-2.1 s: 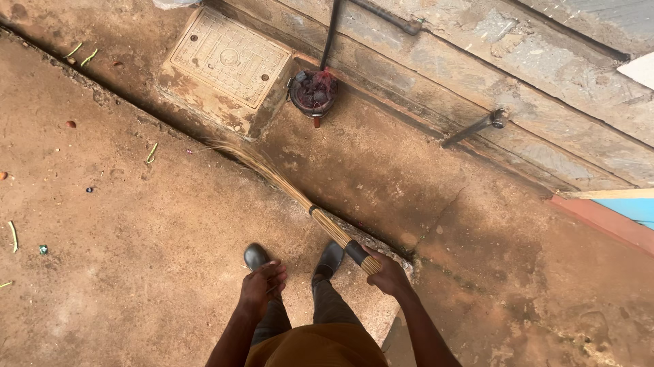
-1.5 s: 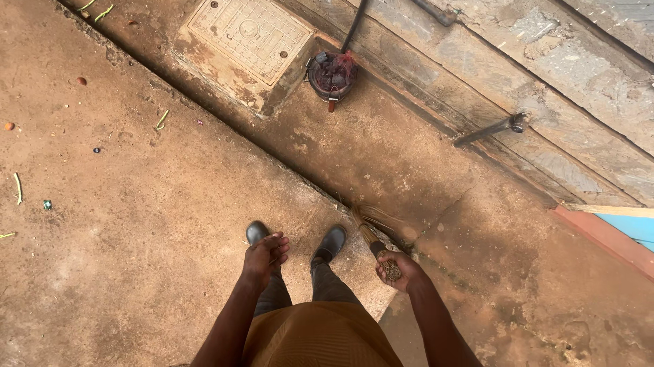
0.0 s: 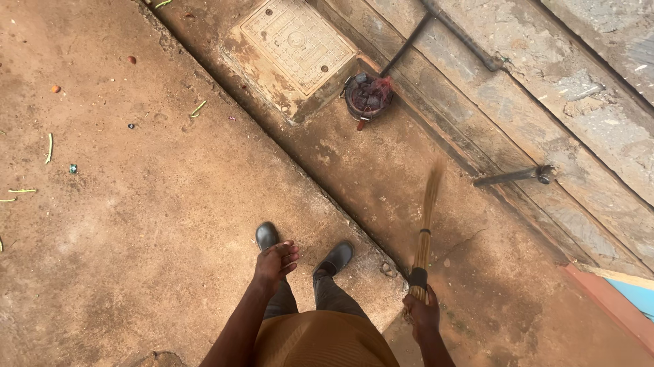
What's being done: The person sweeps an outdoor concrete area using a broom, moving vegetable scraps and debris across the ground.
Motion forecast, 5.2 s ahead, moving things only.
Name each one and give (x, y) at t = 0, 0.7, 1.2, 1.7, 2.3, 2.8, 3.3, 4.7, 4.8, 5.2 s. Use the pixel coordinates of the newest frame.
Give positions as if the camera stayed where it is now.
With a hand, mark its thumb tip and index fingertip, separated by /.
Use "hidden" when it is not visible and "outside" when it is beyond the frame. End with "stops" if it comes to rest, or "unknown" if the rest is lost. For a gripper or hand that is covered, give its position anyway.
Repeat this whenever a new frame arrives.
straw hand broom: (425, 231) (341, 200) (344, 211) (346, 194) (244, 129) (305, 131) (250, 118) (236, 129) (234, 126) (235, 170)
left hand: (285, 247)/(292, 242) (273, 261)/(279, 257) (263, 248)/(269, 246) (270, 212)/(277, 210) (220, 210)/(228, 208) (254, 198)/(262, 196) (236, 216)/(243, 213) (231, 142)/(252, 165) (251, 155)/(261, 176) (181, 215)/(186, 216)
right hand: (402, 299)/(422, 280) (382, 283)/(385, 248) (337, 257)/(342, 248) (371, 268)/(381, 244) (261, 164)/(266, 161) (303, 182)/(317, 170) (285, 178)/(293, 157) (237, 169)/(238, 172) (237, 173)/(238, 181) (219, 207)/(225, 208)

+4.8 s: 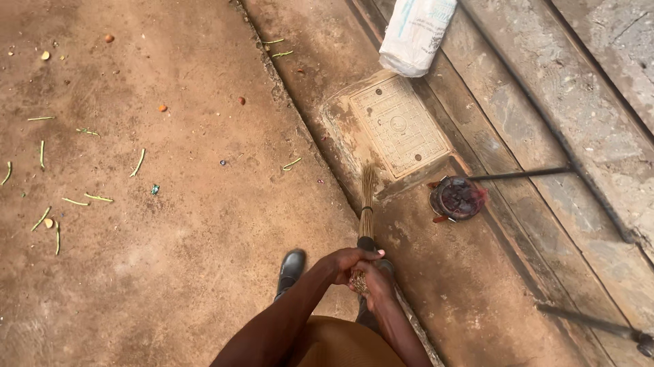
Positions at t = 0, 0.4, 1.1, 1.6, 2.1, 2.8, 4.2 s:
straw hand broom: (367, 210) (347, 249) (207, 179) (207, 222) (209, 239) (115, 195) (80, 296)
bent green bean scrap: (291, 164) (291, 164) (154, 68) (125, 44) stops
small dark purple scrap: (223, 162) (223, 162) (223, 162) (223, 162) (223, 162) (69, 80) hidden
left hand: (383, 253)/(377, 270) (281, 279)/(280, 276) (202, 253)/(204, 251) (183, 265)/(184, 268) (144, 295)/(153, 287) (108, 272)/(113, 268) (24, 322)/(30, 321)
right hand: (355, 260)/(350, 265) (341, 303)/(340, 300) (286, 322)/(284, 317) (253, 338)/(253, 331) (204, 336)/(207, 329) (162, 352)/(168, 344) outside

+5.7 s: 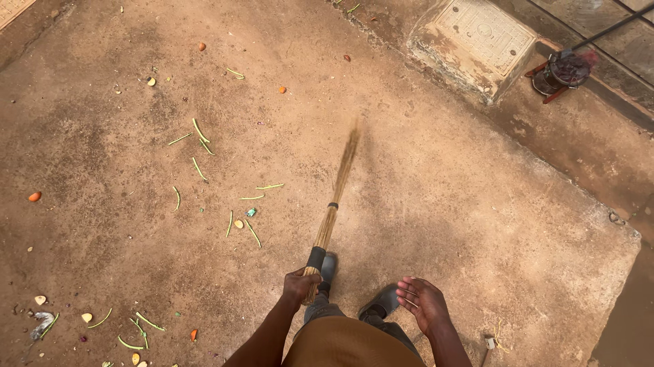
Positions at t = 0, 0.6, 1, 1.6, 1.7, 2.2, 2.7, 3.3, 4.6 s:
straw hand broom: (333, 206) (262, 181) (359, 215) (261, 146) (296, 144) (305, 162) (302, 114) (268, 116) (330, 127)
round orange vegetable slice: (281, 89) (281, 89) (281, 89) (281, 89) (281, 89) (281, 89) (220, 53) (210, 9) (210, 9)
left hand: (318, 274)/(316, 273) (291, 232)/(292, 235) (317, 262)/(315, 260) (291, 207)/(292, 209) (295, 211)/(294, 214) (283, 201)/(275, 207) (281, 177)/(281, 176) (273, 159)/(272, 161) (282, 168)/(281, 154)
right hand: (413, 279)/(405, 280) (410, 267)/(403, 269) (389, 239)/(383, 241) (385, 195)/(379, 198) (386, 191)/(378, 195) (381, 188)/(375, 189) (370, 174)/(362, 173) (362, 172)/(357, 173) (353, 175)/(349, 176)

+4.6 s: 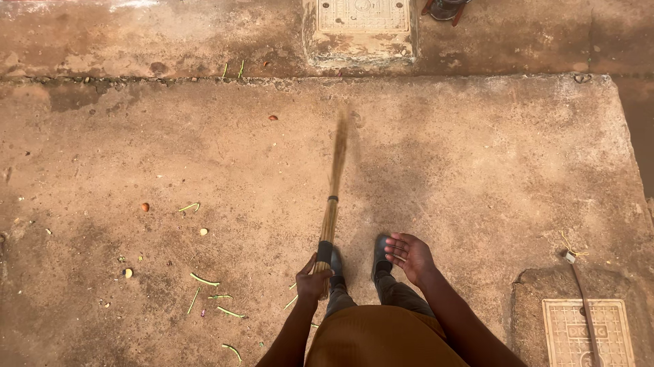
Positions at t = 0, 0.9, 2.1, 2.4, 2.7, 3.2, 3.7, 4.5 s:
straw hand broom: (333, 199) (327, 189) (438, 212) (376, 208) (304, 218) (448, 223) (305, 213) (381, 177)
left hand: (327, 269)/(311, 254) (339, 262)/(323, 248) (327, 266)/(331, 268) (318, 281)/(325, 282) (310, 268)/(322, 270) (301, 274)/(316, 275) (293, 261)/(310, 262) (281, 217)/(295, 220)
right hand: (400, 234)/(394, 236) (391, 245)/(389, 248) (414, 254)/(412, 255) (376, 254)/(384, 248) (369, 260)/(357, 233) (412, 249)/(426, 248) (375, 251)/(364, 223) (380, 217)/(388, 213)

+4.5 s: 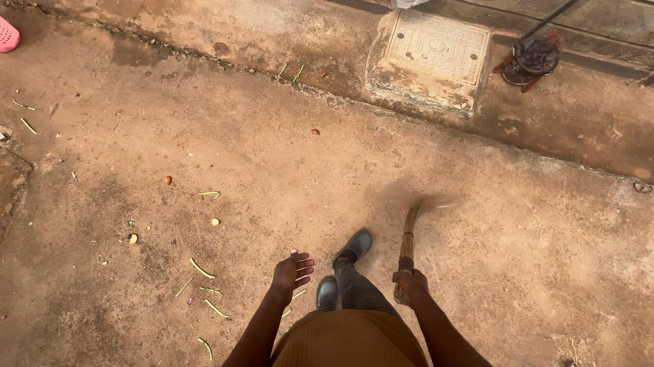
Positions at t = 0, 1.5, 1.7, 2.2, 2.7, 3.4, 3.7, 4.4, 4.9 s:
straw hand broom: (408, 234) (368, 198) (434, 235) (318, 197) (421, 204) (386, 187) (376, 213) (439, 205) (339, 174)
left hand: (294, 252)/(308, 257) (284, 215)/(300, 220) (284, 217)/(298, 223) (291, 222)/(300, 227) (286, 227)/(296, 230) (284, 232)/(293, 233) (290, 230)/(298, 232) stops
right hand: (393, 277)/(404, 274) (381, 273)/(392, 257) (398, 256)/(398, 260) (366, 257)/(365, 233) (389, 234)/(391, 237) (383, 257)/(401, 238) (355, 249)/(359, 250) (411, 251)/(431, 241) (395, 227)/(389, 199)

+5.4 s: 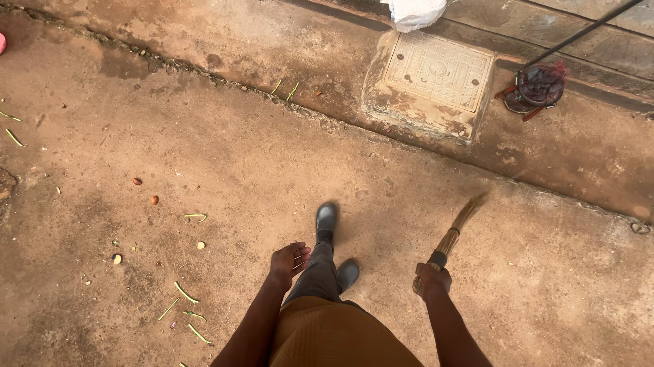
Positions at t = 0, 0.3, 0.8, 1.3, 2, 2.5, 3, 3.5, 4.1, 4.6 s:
straw hand broom: (454, 230) (374, 202) (405, 182) (357, 177) (428, 195) (358, 155) (488, 177) (357, 122) (483, 165) (387, 116)
left hand: (295, 243)/(304, 246) (304, 216)/(312, 220) (316, 193)/(323, 198) (319, 195)/(325, 199) (318, 196)/(327, 200) (321, 184)/(329, 189) (311, 184)/(318, 188) (330, 168)/(336, 169) (334, 161)/(341, 164) (330, 165)/(337, 167)
right hand: (417, 270)/(430, 272) (389, 266)/(397, 254) (408, 264)/(428, 237) (382, 238)/(389, 213) (411, 237)/(423, 239) (404, 225)/(408, 198) (467, 204)/(484, 211) (413, 164)/(410, 147) (466, 194)/(479, 195) (442, 164)/(440, 149)

